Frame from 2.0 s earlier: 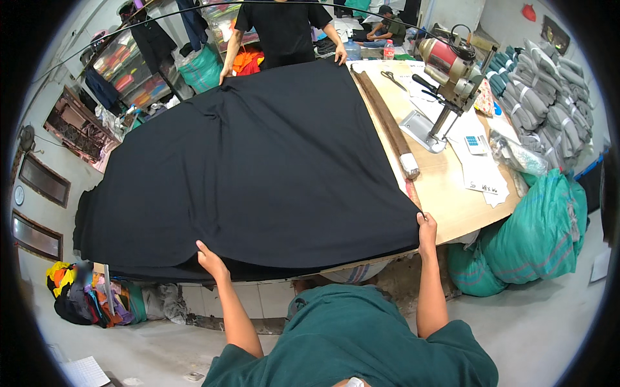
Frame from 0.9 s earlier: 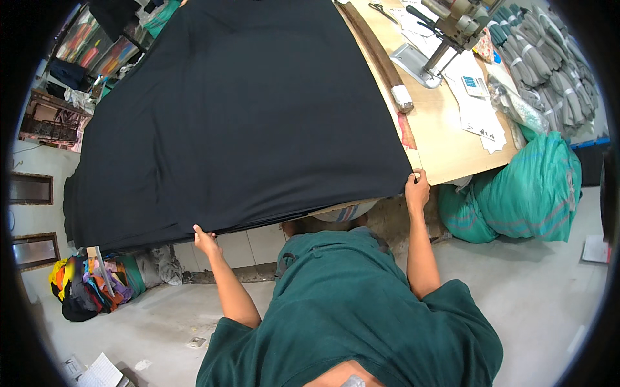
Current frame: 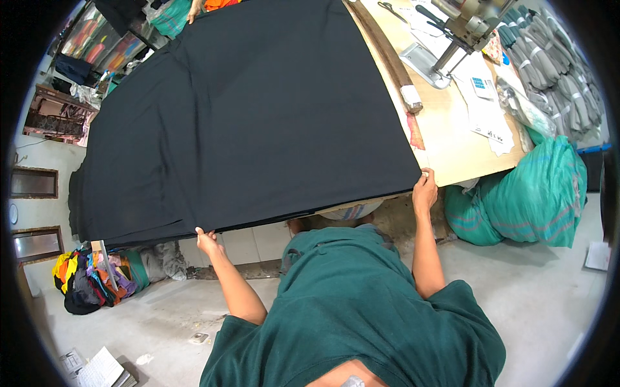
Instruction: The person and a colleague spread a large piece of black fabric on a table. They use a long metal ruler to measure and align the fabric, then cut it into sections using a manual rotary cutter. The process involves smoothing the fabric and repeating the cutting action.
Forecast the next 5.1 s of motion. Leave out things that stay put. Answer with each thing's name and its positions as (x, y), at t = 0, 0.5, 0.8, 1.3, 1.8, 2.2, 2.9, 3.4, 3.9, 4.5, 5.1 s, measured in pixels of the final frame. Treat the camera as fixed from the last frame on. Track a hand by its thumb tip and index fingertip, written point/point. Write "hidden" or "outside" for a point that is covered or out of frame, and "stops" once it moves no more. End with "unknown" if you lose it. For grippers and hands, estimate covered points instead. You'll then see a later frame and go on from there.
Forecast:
large black fabric: (247, 121) (243, 117) (215, 131) (209, 122) (248, 117) (243, 116) (243, 116) (243, 116) (162, 150) (145, 157) (128, 173)
wooden bar with white taped ends: (389, 55) (389, 55) (389, 55) (389, 55) (389, 55) (389, 55) (386, 43) (342, 48) stops
left hand: (195, 226)/(204, 225) (197, 226)/(205, 225) (204, 224)/(214, 227) (253, 183)/(241, 177) (293, 174)/(275, 167) (299, 169)/(282, 161) (296, 175)/(279, 168) (255, 220)/(268, 212) (177, 289)/(180, 280) (133, 254)/(140, 246) (116, 235)/(121, 236)
right hand: (424, 175)/(424, 170) (429, 179)/(429, 174) (428, 181)/(428, 177) (374, 143)/(375, 129) (415, 147)/(428, 134) (407, 120)/(428, 115) (404, 104)/(421, 103) (345, 144)/(356, 128) (188, 228)/(177, 229) (164, 224)/(165, 221) (170, 221)/(173, 222)

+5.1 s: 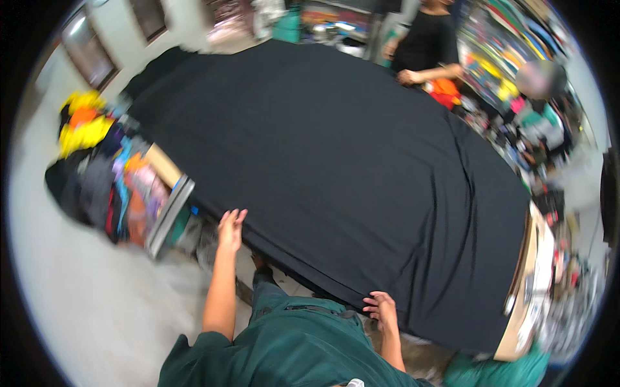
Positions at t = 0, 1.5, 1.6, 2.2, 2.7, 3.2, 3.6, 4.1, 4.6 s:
large black fabric: (334, 174) (330, 166) (321, 158) (299, 150) (298, 154) (293, 147) (294, 153) (345, 187) (388, 213)
left hand: (239, 210)/(233, 208) (178, 168)/(179, 177) (180, 165)/(182, 176) (173, 167)/(180, 177) (174, 168)/(181, 179) (181, 171)/(183, 180) (180, 172)/(181, 181) (177, 174)/(173, 170) (294, 214)/(291, 197)
right hand: (380, 295)/(374, 294) (365, 302)/(366, 298) (354, 294)/(355, 290) (330, 289)/(330, 284) (330, 289)/(329, 285) (334, 290)/(333, 286) (331, 289)/(331, 285) (319, 297)/(315, 295) (409, 294)/(418, 292)

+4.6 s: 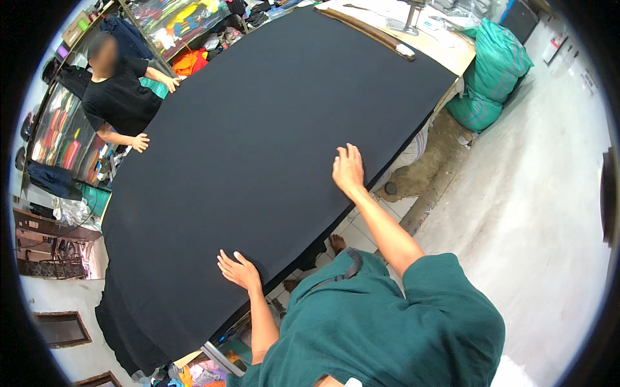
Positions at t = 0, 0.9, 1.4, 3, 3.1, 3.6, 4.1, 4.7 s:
large black fabric: (257, 164) (257, 155) (234, 196) (203, 168) (198, 172) (171, 216) (166, 249) (166, 249)
left hand: (236, 256)/(221, 254) (224, 298)/(222, 316) (226, 301)/(229, 320) (232, 298)/(229, 313) (234, 298)/(232, 314) (241, 284)/(238, 304) (236, 295)/(240, 294) (176, 312)/(183, 309)
right hand: (341, 159)/(342, 150) (365, 146)/(370, 133) (368, 140)/(375, 129) (377, 143)/(380, 130) (377, 144)/(380, 131) (364, 161)/(371, 148) (351, 206)/(363, 195) (327, 256)/(329, 256)

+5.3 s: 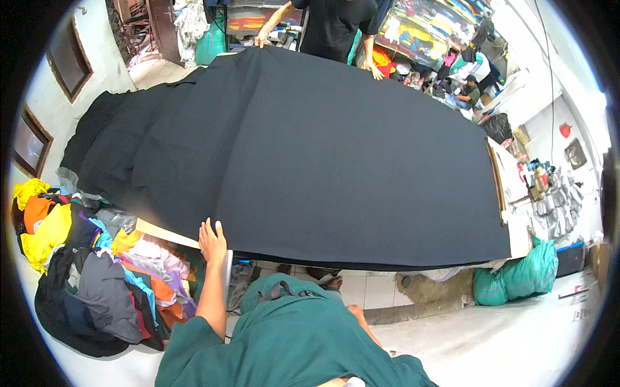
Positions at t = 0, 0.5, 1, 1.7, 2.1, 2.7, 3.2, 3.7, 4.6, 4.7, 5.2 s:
rotary fabric cutter with white handle: hidden hidden hidden (256, 36) (256, 36) (256, 36) (192, 264) (221, 98) (271, 21) stops
long metal ruler rail: hidden hidden hidden hidden hidden (226, 174) (226, 174) (226, 174) (230, 154) (227, 154) (225, 146)
left hand: (217, 224)/(205, 219) (213, 224)/(205, 222) (212, 225)/(205, 223) (212, 230)/(207, 223) (218, 223)/(218, 227) (187, 200)/(193, 199) (166, 308)/(162, 306) (237, 100)/(227, 94) (196, 291)/(204, 304) (196, 290)/(204, 303) (185, 290)/(195, 307)
right hand: (348, 307)/(348, 309) (348, 311)/(347, 314) (341, 301)/(341, 301) (343, 300)/(342, 300) (345, 298)/(343, 297) (349, 292)/(346, 290) (345, 288)/(344, 287) (345, 280)/(345, 280) (384, 232)/(398, 222) (343, 210)/(357, 196) (220, 251)/(215, 237)

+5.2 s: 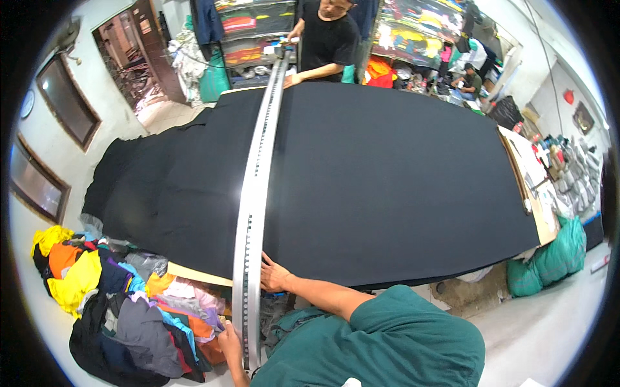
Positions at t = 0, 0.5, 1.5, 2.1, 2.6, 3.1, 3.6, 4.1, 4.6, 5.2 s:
large black fabric: (310, 184) (310, 184) (270, 129) (543, 157) (472, 171) (485, 185) (488, 196) (518, 187) (519, 182) (489, 186)
long metal ruler rail: (252, 184) (268, 184) (268, 184) hidden hidden hidden hidden hidden hidden hidden
left hand: (226, 322)/(236, 337) (226, 311)/(229, 313) (122, 164)/(126, 165) (562, 136)/(555, 123) (557, 222)/(554, 223) (553, 252)/(549, 249) (547, 233)/(541, 227) (525, 232)/(517, 234) (530, 213)/(526, 214) (534, 222)/(531, 220)
right hand: (258, 284)/(251, 270) (320, 248)/(317, 235) (374, 347)/(373, 346) (418, 343)/(416, 343) (443, 337)/(439, 337) (471, 335)/(469, 334) (527, 232)/(525, 226) (524, 218)/(519, 212) (530, 217)/(522, 218) (536, 206)/(528, 204)

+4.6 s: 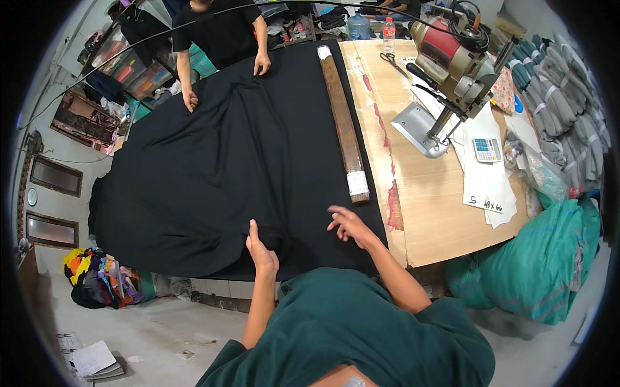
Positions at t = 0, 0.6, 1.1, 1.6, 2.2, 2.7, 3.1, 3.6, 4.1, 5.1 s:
large black fabric: (199, 179) (176, 197) (162, 201) (184, 196) (160, 203) (183, 195) (174, 199) (186, 196) (189, 198) (193, 200)
left hand: (251, 224)/(260, 221) (240, 245)/(253, 237) (203, 223)/(217, 215) (175, 245)/(183, 239) (121, 238)/(134, 233) (174, 259)/(184, 262) (159, 259)/(172, 259) (174, 260)/(184, 261) (171, 264)/(182, 262) (179, 259)/(189, 267)
right hand: (333, 214)/(329, 211) (259, 212)/(260, 203) (238, 222)/(245, 213) (287, 255)/(304, 242) (261, 231)/(267, 230) (279, 259)/(285, 266) (281, 260)/(284, 270) (292, 265)/(295, 276) (291, 268)/(295, 278) (294, 268)/(301, 279)

